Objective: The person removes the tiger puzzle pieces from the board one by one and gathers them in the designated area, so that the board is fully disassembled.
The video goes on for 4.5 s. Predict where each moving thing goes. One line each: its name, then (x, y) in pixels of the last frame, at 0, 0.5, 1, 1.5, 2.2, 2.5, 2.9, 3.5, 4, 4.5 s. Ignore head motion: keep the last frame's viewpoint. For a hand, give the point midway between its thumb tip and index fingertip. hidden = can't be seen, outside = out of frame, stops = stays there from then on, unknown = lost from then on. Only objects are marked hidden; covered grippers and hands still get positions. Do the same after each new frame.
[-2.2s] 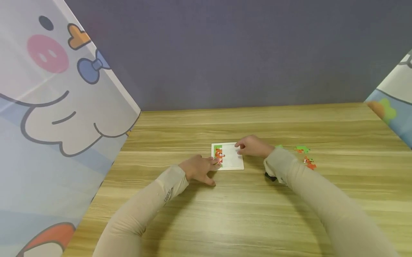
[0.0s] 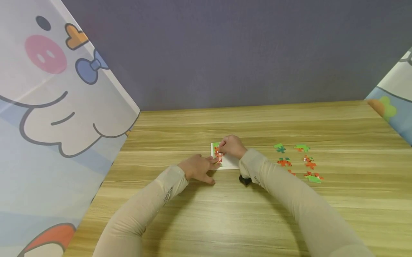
green and orange corner puzzle piece: (217, 147) (217, 147) (217, 147) (217, 147) (216, 146) (216, 146) (219, 144) (241, 142) (262, 141) (288, 139)
right hand: (219, 152) (219, 148) (219, 147) (219, 147) (218, 146) (216, 148) (219, 145) (240, 139) (264, 137) (291, 136)

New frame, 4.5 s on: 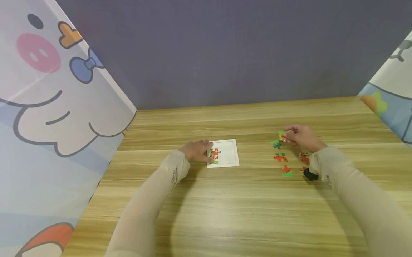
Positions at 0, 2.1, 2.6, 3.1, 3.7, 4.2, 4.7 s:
green and orange corner puzzle piece: (283, 136) hidden (316, 141) stops

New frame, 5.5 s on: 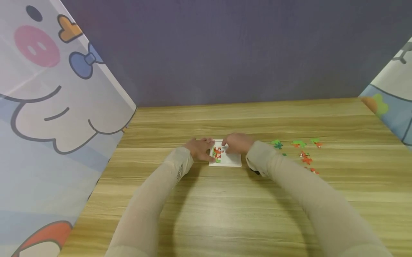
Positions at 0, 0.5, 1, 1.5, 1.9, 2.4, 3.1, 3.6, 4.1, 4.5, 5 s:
orange and white edge puzzle piece: (218, 151) (218, 151) (217, 152) (218, 151) (219, 150) (231, 146) (260, 144) (278, 146) (295, 148) (303, 150) (319, 153)
right hand: (225, 151) (220, 153) (221, 153) (220, 152) (221, 150) (232, 146) (263, 142) (282, 144) (300, 146) (309, 147) (326, 150)

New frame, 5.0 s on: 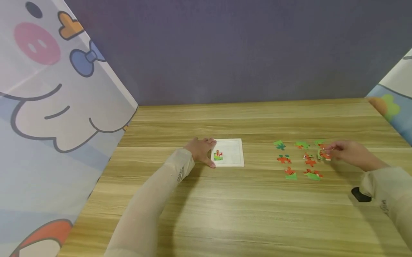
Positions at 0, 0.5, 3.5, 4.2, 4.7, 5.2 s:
right hand: (331, 152) (338, 153) (325, 150) (282, 147) (253, 148) (228, 156)

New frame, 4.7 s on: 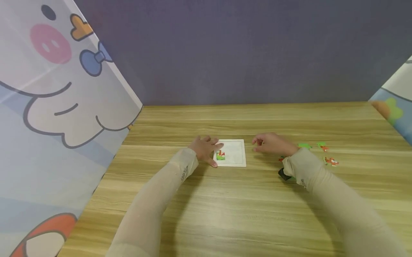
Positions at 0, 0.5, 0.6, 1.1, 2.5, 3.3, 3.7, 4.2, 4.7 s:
green and orange corner puzzle piece: (221, 156) (221, 156) (221, 156) (220, 155) (222, 157) (234, 155) (256, 153) (290, 154) (328, 167)
right hand: (255, 149) (230, 155) (227, 156) (220, 158) (224, 158) (235, 152) (256, 148) (293, 148) (332, 160)

